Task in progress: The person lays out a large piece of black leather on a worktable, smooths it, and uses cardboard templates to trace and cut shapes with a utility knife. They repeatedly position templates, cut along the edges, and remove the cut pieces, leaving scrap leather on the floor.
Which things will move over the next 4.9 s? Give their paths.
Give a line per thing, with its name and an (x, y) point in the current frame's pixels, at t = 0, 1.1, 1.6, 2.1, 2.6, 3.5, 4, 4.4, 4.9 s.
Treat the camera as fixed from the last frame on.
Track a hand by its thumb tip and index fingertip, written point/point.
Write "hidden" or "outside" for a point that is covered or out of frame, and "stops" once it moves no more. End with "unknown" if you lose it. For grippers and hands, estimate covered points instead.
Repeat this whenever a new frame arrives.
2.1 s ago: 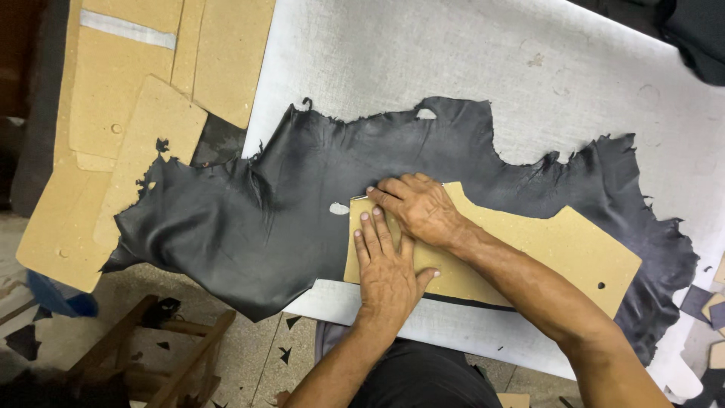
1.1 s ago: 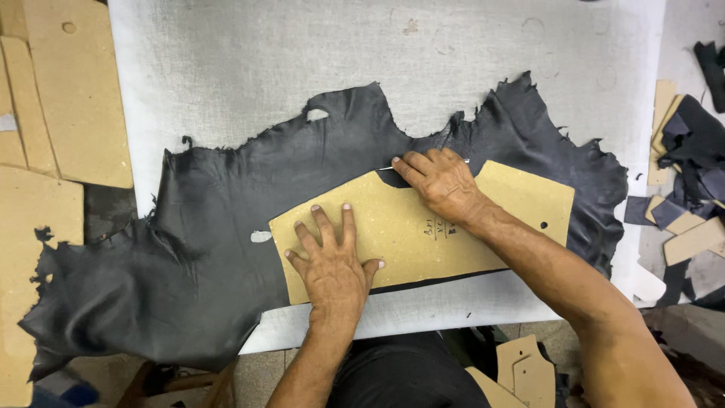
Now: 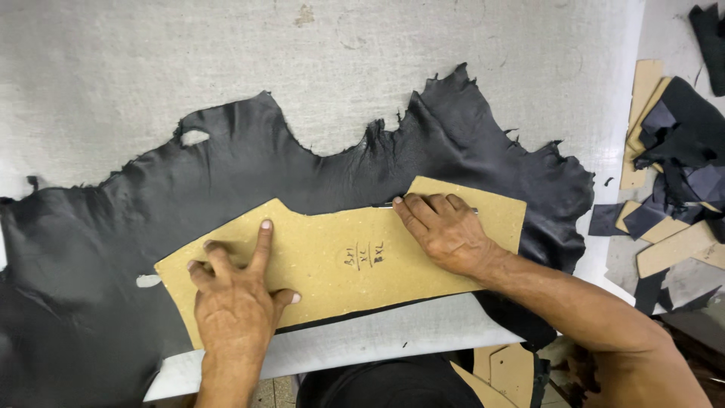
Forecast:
metal utility knife: (390, 206) (434, 177) (526, 209) (506, 215) (508, 301) (205, 264) (252, 337) (267, 317) (495, 273)
left hand: (297, 300)/(268, 223) (449, 273)/(439, 210) (483, 272)/(495, 214) (477, 267)/(493, 209) (493, 272)/(506, 213) (230, 221)/(275, 211) (245, 268)/(269, 207) (233, 261)/(272, 219) (198, 313)/(227, 233)
right hand: (419, 224)/(402, 200) (453, 202)/(445, 172) (539, 234)/(540, 210) (506, 228)/(512, 209) (507, 325)/(513, 306) (204, 277)/(204, 258) (273, 350)/(259, 335) (297, 332)/(280, 311) (528, 289)/(505, 267)

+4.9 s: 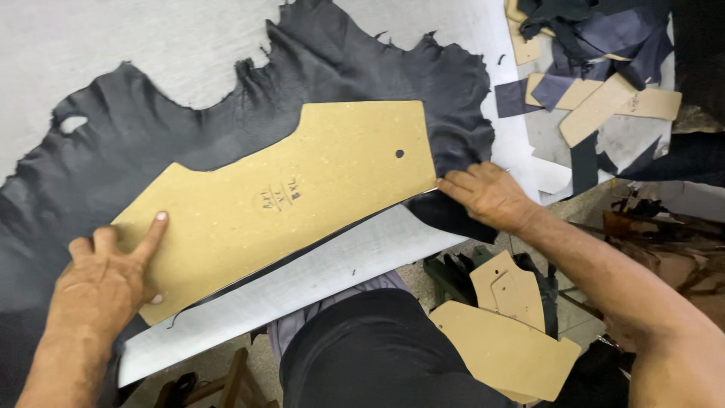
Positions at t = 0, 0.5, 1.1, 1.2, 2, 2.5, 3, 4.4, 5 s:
metal utility knife: (435, 189) (416, 198) (603, 392) (576, 373) (384, 238) (426, 153) (400, 156) (225, 145) (303, 173)
large shaped cardboard template: (270, 204) (266, 201) (512, 284) (586, 319) (537, 340) (537, 340) hidden hidden hidden
ragged black leather hide: (136, 136) (136, 136) (136, 136) (136, 136) (136, 136) (136, 136) (136, 136) (176, 165) (156, 162)
black leather panel: hidden hidden (277, 185) (277, 185) (275, 196) (274, 199) (279, 207) (305, 251) (224, 291)
left hand: (159, 300)/(165, 222) (150, 295)/(91, 242) (130, 219)/(98, 221) (134, 218)/(114, 225) (101, 233)/(116, 225) (81, 271)/(71, 270) (119, 282)/(84, 273) (278, 299)/(266, 317) (160, 321)/(127, 324)
right hand: (470, 195)/(442, 180) (409, 198)/(432, 154) (598, 382)/(598, 375) outside (376, 230)/(375, 212) (419, 155)/(429, 151) (394, 154)/(394, 142) (234, 121)/(226, 112) (302, 173)/(302, 161)

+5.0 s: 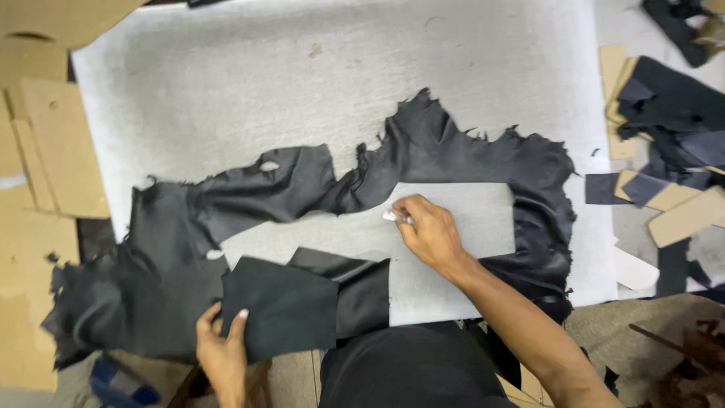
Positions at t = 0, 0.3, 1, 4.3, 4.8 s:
metal utility knife: (397, 215) (348, 279) (589, 141) (683, 296) (694, 289)
black leather panel: (306, 300) (297, 303) (409, 172) outside outside
left hand: (243, 311)/(218, 306) (241, 311)/(217, 308) (385, 194)/(367, 168) unknown
right hand: (396, 215)/(398, 205) (348, 285)/(355, 261) (580, 137)/(592, 122) (692, 300)/(683, 301) (698, 282)/(684, 285)

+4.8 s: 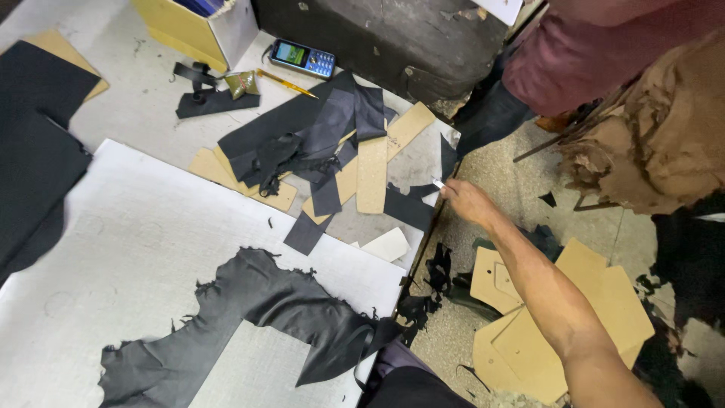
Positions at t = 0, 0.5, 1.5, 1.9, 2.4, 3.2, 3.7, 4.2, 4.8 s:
metal utility knife: (441, 185) (439, 183) (357, 265) (222, 244) outside (210, 329) (225, 342) (217, 348) (203, 343)
ragged black leather hide: (238, 297) (238, 297) (170, 364) outside outside outside outside outside outside
right hand: (435, 183)/(437, 186) (437, 184)/(440, 180) (351, 275)/(351, 246) (217, 264)/(221, 251) outside (199, 342)/(212, 324) (217, 330)/(208, 323) (203, 342)/(207, 332) (200, 341)/(201, 332)

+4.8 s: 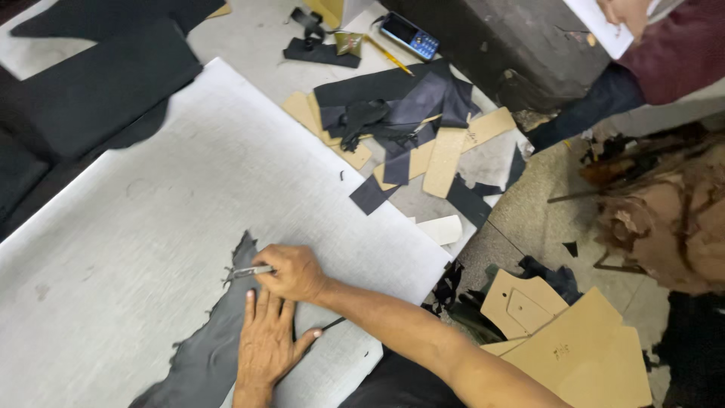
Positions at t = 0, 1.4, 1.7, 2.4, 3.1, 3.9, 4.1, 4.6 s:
metal utility knife: (252, 271) (313, 267) (315, 275) (319, 277) (315, 273) (309, 282) (309, 281) (304, 286)
wide rectangular cardboard template: hidden outside outside outside outside (216, 345) (207, 347) (218, 341)
left hand: (318, 331)/(286, 287) outside unknown
right hand: (249, 268)/(252, 260) (304, 265)/(311, 258) (303, 267)/(308, 264) (312, 271)/(315, 271) (307, 268)/(311, 269) (301, 281)/(307, 282) (302, 282)/(308, 282) (299, 288)/(303, 284)

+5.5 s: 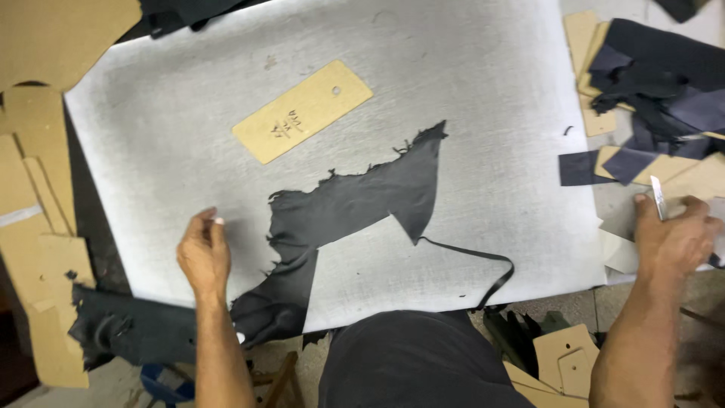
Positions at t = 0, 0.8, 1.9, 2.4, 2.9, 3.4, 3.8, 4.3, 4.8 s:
metal utility knife: (659, 198) hidden (343, 199) (461, 149) (446, 172) (357, 227) (372, 255) (414, 221) (460, 185)
ragged black leather hide: (323, 213) (326, 218) (292, 220) stops
narrow cardboard strip template: (693, 181) hidden (378, 190) (375, 188) (375, 188) (375, 188) (375, 188) (375, 188) (384, 182)
left hand: (221, 217)/(215, 207) (294, 266)/(285, 265) (425, 250)/(389, 211) (418, 239)/(397, 203) (432, 209)/(427, 173) (381, 171)/(415, 166) (384, 179)/(419, 165) (368, 206)/(408, 169) (367, 202)/(379, 162)
right hand: (643, 198)/(691, 199) outside (369, 203)/(349, 190) (485, 148)/(467, 142) (454, 193)/(454, 178) (358, 237)/(359, 219) (378, 267)/(375, 249) (383, 234)/(369, 227) (476, 187)/(472, 181)

